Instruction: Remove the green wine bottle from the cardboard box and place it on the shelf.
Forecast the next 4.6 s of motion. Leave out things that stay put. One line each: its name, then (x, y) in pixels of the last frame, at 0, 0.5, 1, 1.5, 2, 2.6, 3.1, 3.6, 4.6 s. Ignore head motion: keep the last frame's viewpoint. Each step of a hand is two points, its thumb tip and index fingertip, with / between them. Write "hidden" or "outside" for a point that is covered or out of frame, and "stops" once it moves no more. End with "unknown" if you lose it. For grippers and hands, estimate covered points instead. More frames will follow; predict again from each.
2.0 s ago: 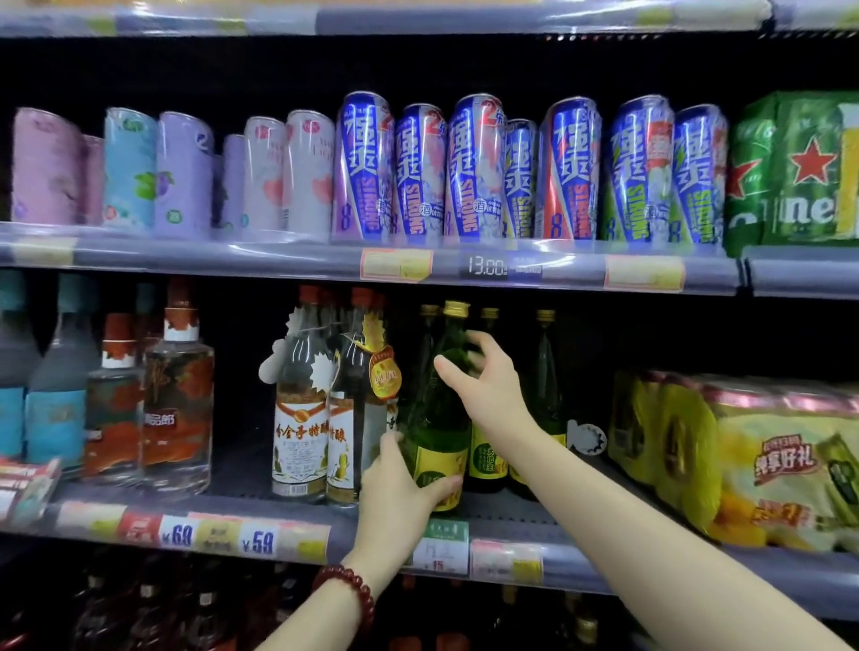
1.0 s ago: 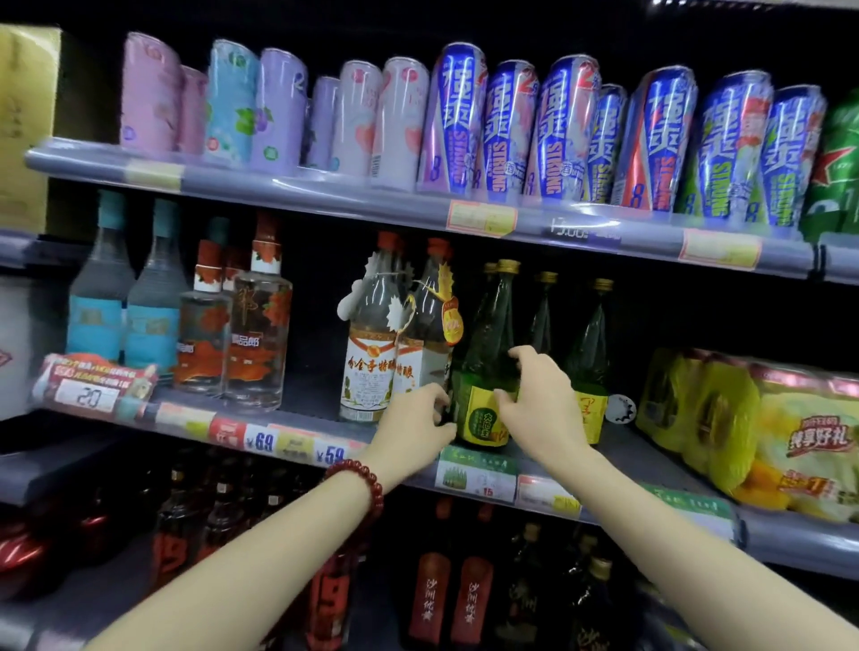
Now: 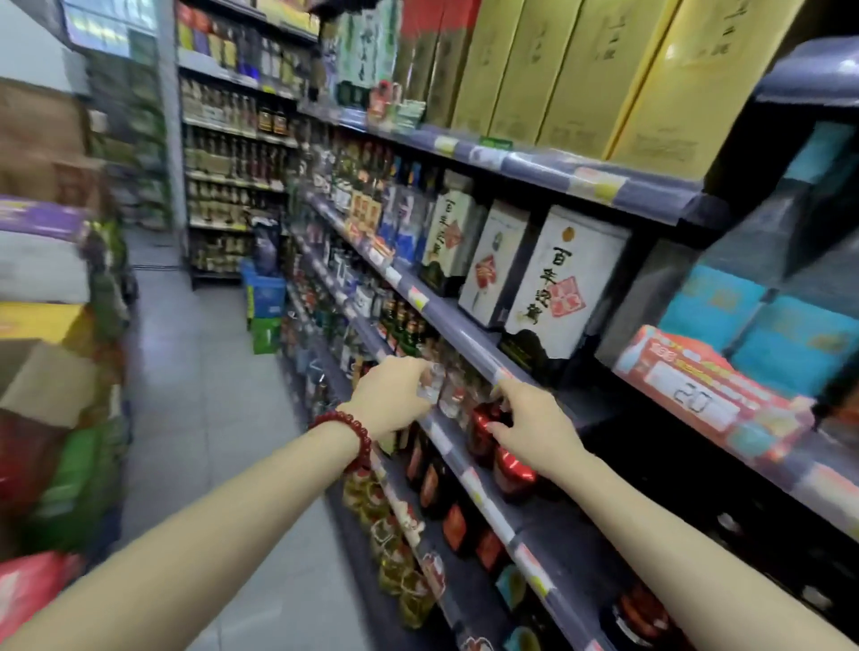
left hand: (426, 392)/(426, 382) (273, 346)/(268, 334) (115, 342)/(107, 337) outside outside outside outside outside outside
right hand: (492, 417)/(500, 400) (333, 342)/(331, 330) (172, 337)/(168, 328) (39, 318)/(26, 312) outside outside outside outside outside

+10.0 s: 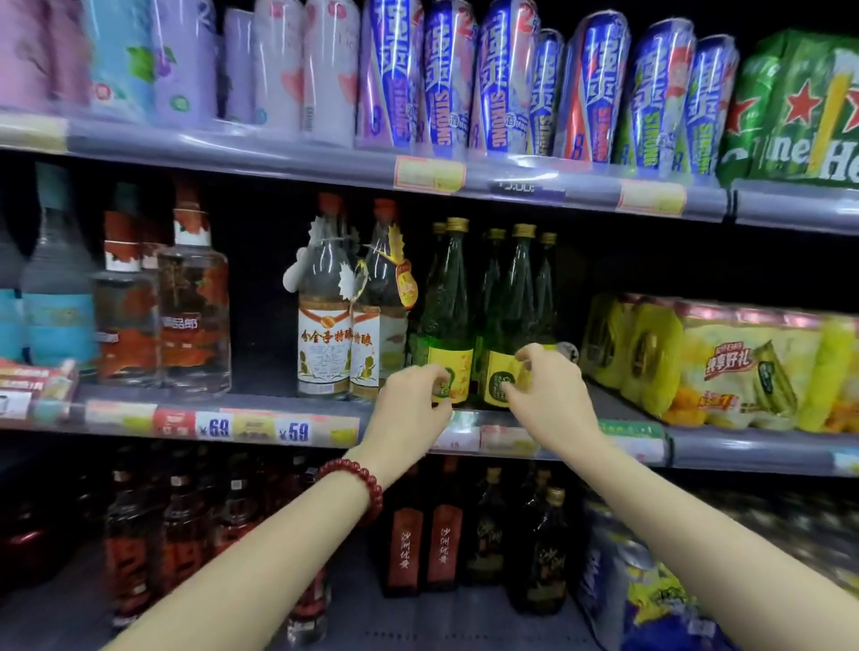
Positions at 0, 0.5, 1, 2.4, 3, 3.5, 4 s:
left hand: (444, 394)/(449, 375) (138, 462)/(147, 433) outside unknown
right hand: (505, 380)/(517, 355) (201, 449)/(219, 428) outside unknown

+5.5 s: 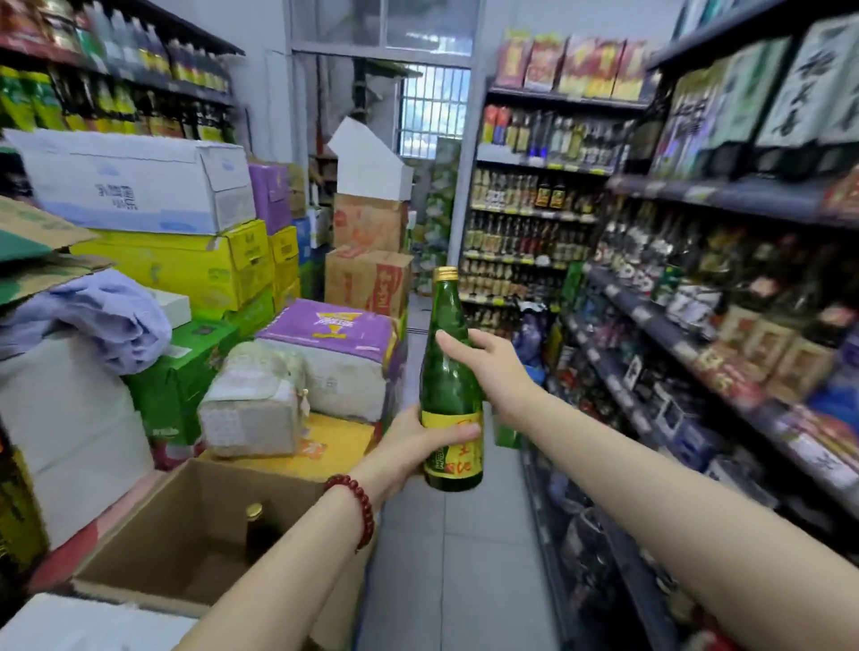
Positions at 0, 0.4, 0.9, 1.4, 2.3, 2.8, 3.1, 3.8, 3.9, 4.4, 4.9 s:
green wine bottle with yellow label: (451, 389) (763, 496) hidden hidden hidden hidden hidden hidden hidden hidden hidden
left hand: (478, 434)/(463, 412) (805, 583)/(770, 530) unknown
right hand: (433, 340)/(432, 345) (768, 412)/(741, 418) unknown

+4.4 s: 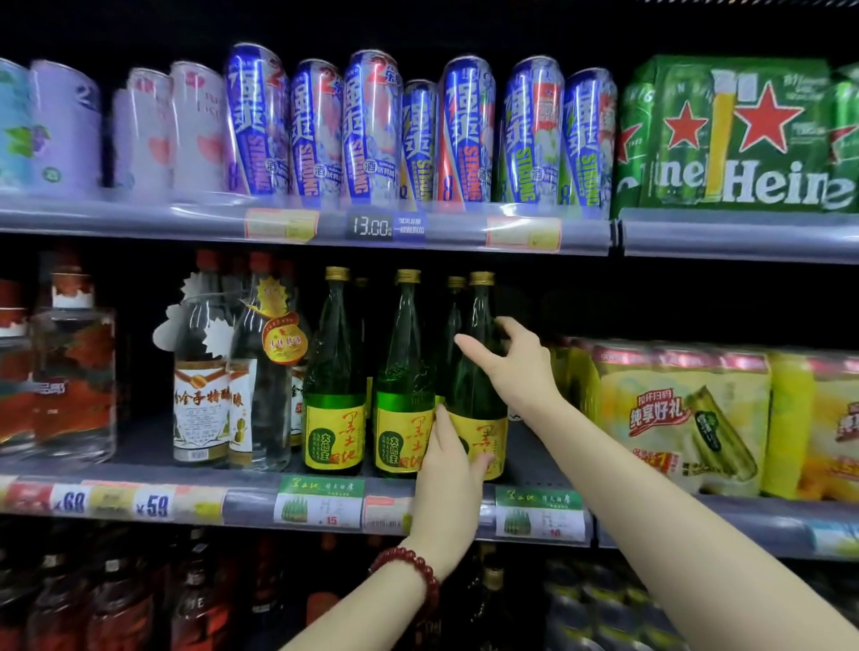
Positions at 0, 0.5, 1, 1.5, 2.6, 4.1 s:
left hand: (492, 445)/(436, 393) (444, 463)/(444, 437) (280, 476)/(290, 451) outside unknown
right hand: (459, 333)/(493, 311) (474, 456)/(501, 396) (325, 477)/(337, 444) outside unknown

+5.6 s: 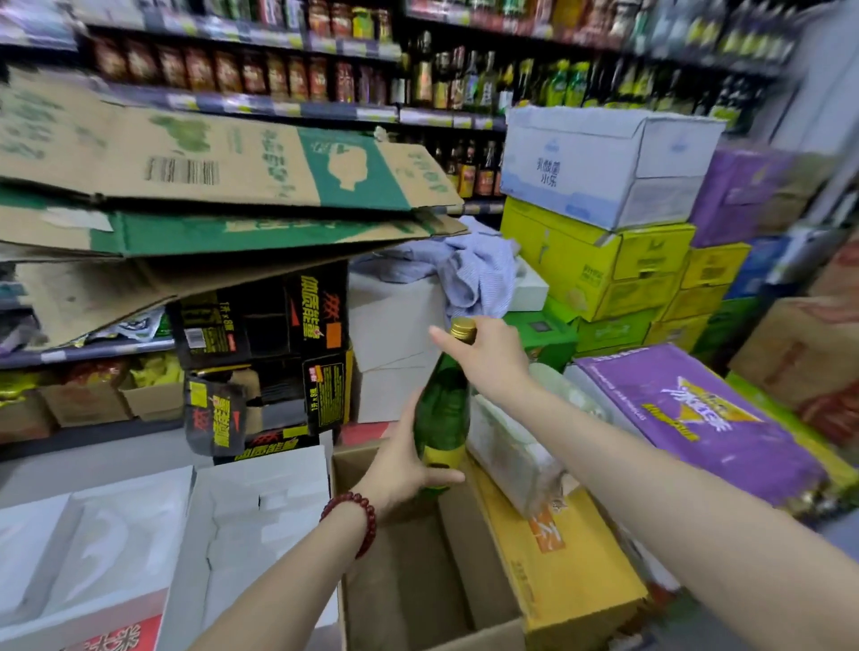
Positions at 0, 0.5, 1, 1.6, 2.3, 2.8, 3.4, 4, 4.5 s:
green wine bottle with yellow label: (443, 413) (548, 365) hidden hidden hidden hidden hidden hidden hidden
left hand: (472, 479)/(436, 389) (568, 449)/(543, 368) outside unknown
right hand: (431, 327)/(474, 355) (520, 281)/(544, 274) unknown

